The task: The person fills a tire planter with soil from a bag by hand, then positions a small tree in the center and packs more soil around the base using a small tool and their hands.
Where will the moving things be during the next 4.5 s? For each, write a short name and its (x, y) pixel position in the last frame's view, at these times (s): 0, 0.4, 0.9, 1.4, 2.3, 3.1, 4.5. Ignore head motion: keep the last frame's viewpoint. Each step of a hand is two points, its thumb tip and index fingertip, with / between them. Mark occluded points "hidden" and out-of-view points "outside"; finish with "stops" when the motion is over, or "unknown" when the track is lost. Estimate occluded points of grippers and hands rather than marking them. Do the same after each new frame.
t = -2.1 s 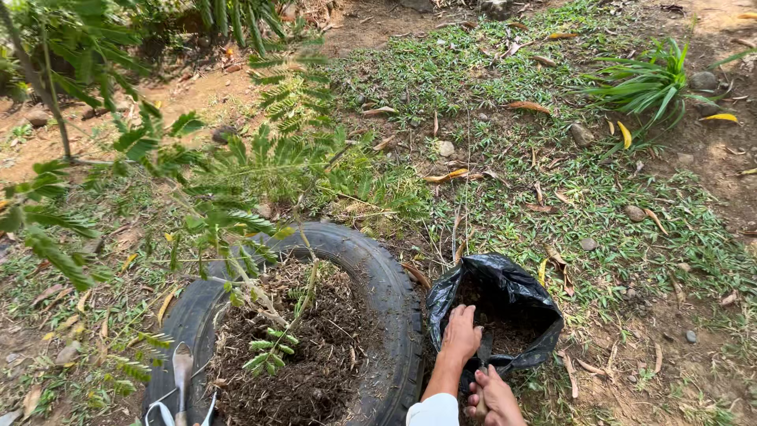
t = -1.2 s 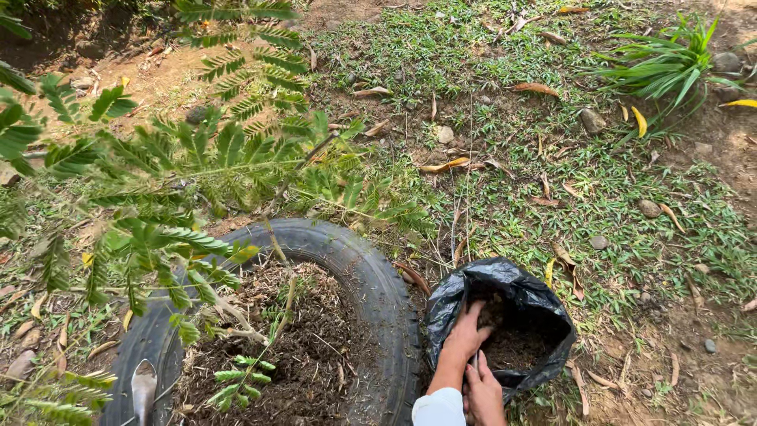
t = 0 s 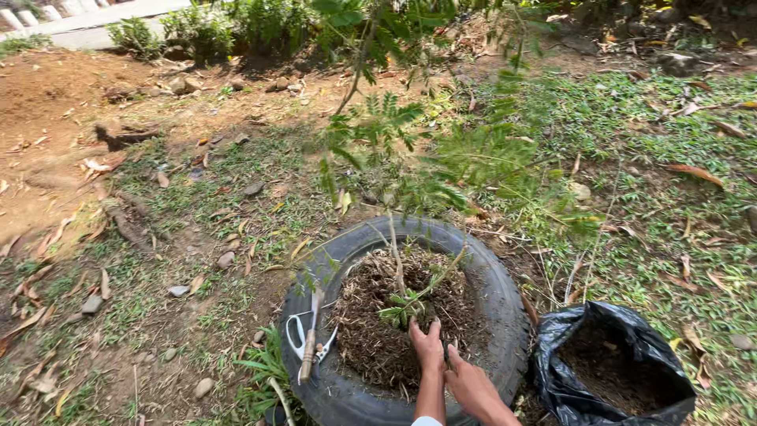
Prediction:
small black-handled trowel: (445, 344) (400, 331) (409, 323) (450, 313) (440, 313) (420, 325) (419, 329)
left hand: (435, 318)/(418, 307) (368, 305)/(370, 297) (381, 299)/(366, 301) (421, 299)/(411, 301) (410, 307)/(420, 306) (379, 297)/(375, 289) (384, 310)/(385, 301)
right hand: (448, 373)/(454, 345) (406, 351)/(407, 328) (424, 353)/(415, 324) (475, 352)/(462, 319) (459, 338)/(447, 312) (434, 345)/(427, 322) (434, 335)/(427, 332)

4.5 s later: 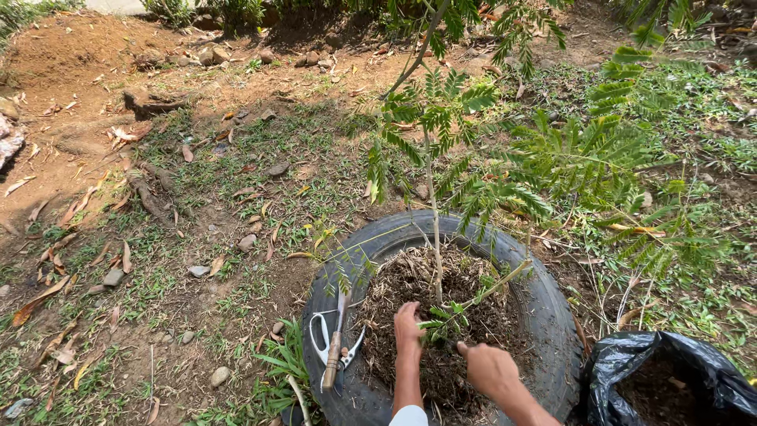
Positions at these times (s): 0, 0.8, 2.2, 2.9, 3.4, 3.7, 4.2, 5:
small black-handled trowel: (455, 344) (453, 356) (419, 350) (441, 362) (468, 353) (461, 367) (466, 348) (471, 347)
left hand: (415, 316)/(416, 306) (404, 366)/(375, 347) (411, 378)/(391, 355) stops
right hand: (474, 355)/(463, 348) (467, 373)/(462, 363) (424, 369)/(427, 348) (458, 388)/(450, 363) (480, 374)/(476, 355) (483, 381)/(480, 379) (504, 367)/(483, 350) (465, 369)/(462, 369)

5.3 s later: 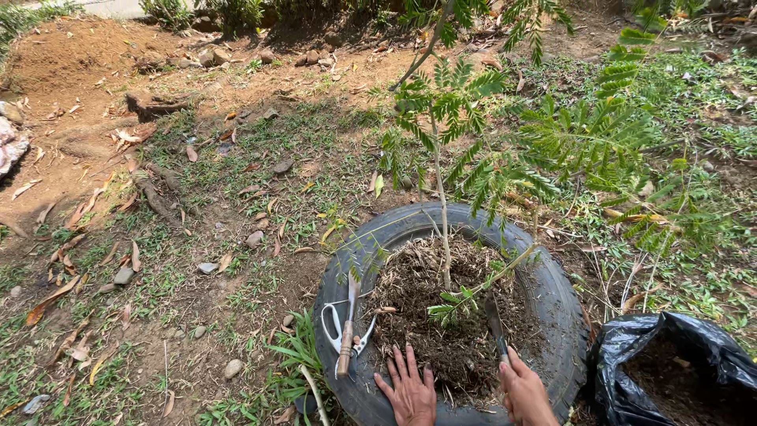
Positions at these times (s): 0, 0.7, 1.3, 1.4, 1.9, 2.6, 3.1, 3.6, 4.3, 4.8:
small black-handled trowel: (498, 335) (491, 317) (491, 293) (489, 291) (498, 272) (494, 333) (509, 290) (506, 301) (492, 276) (485, 283)
left hand: (427, 364)/(406, 345) (419, 357)/(399, 338) (426, 283)/(409, 266) (432, 288)/(424, 269) (424, 274)/(431, 255) (442, 325)/(433, 285) (424, 280)/(425, 269) (450, 309)/(421, 267) (433, 274)/(434, 265) (442, 298)/(428, 256)
right hand: (502, 365)/(506, 346) (501, 339)/(505, 319) (500, 302)/(498, 291) (494, 301)/(495, 290) (521, 293)/(518, 275) (510, 336)/(513, 336) (532, 305)/(530, 297) (514, 312)/(515, 307) (512, 291)/(511, 283) (498, 296)/(496, 286)

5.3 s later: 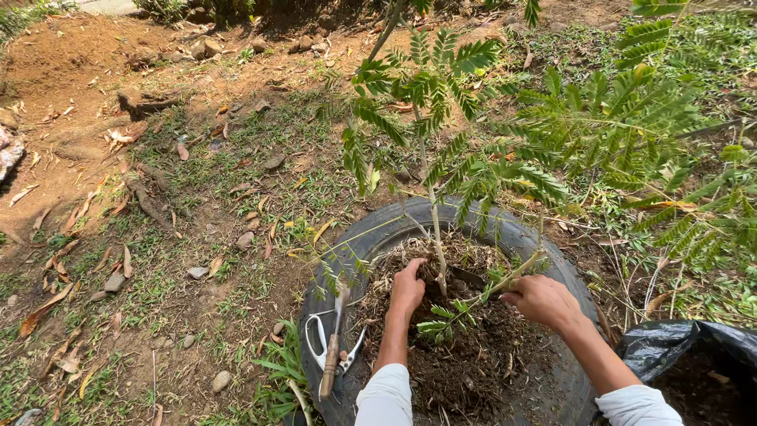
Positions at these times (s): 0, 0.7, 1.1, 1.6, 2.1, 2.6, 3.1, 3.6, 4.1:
small black-handled trowel: (488, 285) (524, 317) (512, 334) (506, 335) (522, 365) (477, 383) (479, 392) (450, 391) (495, 359)
left hand: (421, 287)/(426, 261) (419, 332)/(405, 282) (428, 339)/(418, 316) (419, 320)/(413, 317) (418, 307)/(419, 283) (415, 301)/(415, 293) (409, 303)/(397, 292) (405, 306)/(401, 298) (397, 302)/(400, 288)
right hand: (505, 300)/(510, 295) (547, 317)/(565, 322) (525, 341)/(539, 339) (532, 343)/(535, 339) (550, 379)/(548, 372) (495, 388)/(512, 406) (515, 417)/(500, 386) (471, 410)/(463, 390) (520, 373)/(511, 356)

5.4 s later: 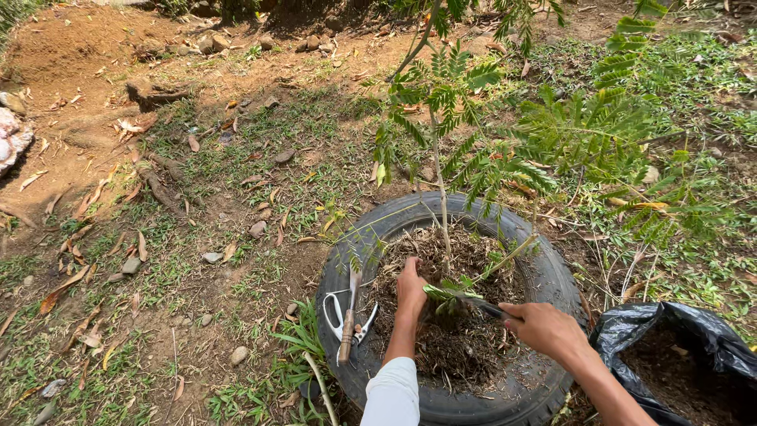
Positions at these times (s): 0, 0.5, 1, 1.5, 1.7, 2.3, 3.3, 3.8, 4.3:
small black-handled trowel: (484, 306) (495, 354) (466, 353) (484, 310) (492, 319) (456, 348) (447, 332) (477, 339) (477, 353)
left hand: (416, 277)/(419, 261) (433, 282)/(418, 254) (449, 335)/(428, 307) (422, 284)/(421, 282) (416, 269)/(421, 283) (423, 282)/(420, 285) (419, 331)/(421, 326) (411, 317)/(403, 308) (445, 370)/(422, 327)
right hand: (508, 321)/(504, 309) (526, 366)/(519, 355) (490, 364)/(477, 350) (508, 327)/(500, 311) (520, 336)/(511, 322) (476, 366)/(469, 348) (469, 344)/(464, 334) (509, 354)/(498, 340) (509, 361)/(492, 353)

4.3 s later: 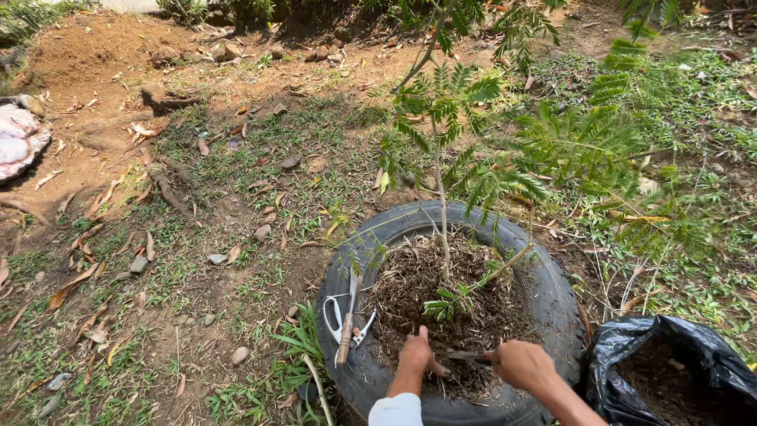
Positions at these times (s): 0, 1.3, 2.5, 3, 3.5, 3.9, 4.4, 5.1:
small black-handled trowel: (473, 357) (497, 353) (487, 352) (481, 350) (455, 377) (466, 358) (458, 348) (454, 337)
left hand: (442, 374)/(420, 332) (457, 323)/(476, 305) (450, 348)/(407, 325) (405, 337)/(392, 318) (407, 340)/(398, 325) (407, 326)/(392, 322) (427, 352)/(420, 342) (453, 352)/(438, 339)
right hand: (504, 366)/(487, 358) (519, 364)/(515, 359) (517, 361)/(509, 350) (510, 361)/(500, 347) (480, 396)/(468, 374) (494, 369)/(476, 355) (473, 358)/(467, 346) (471, 352)/(465, 337)

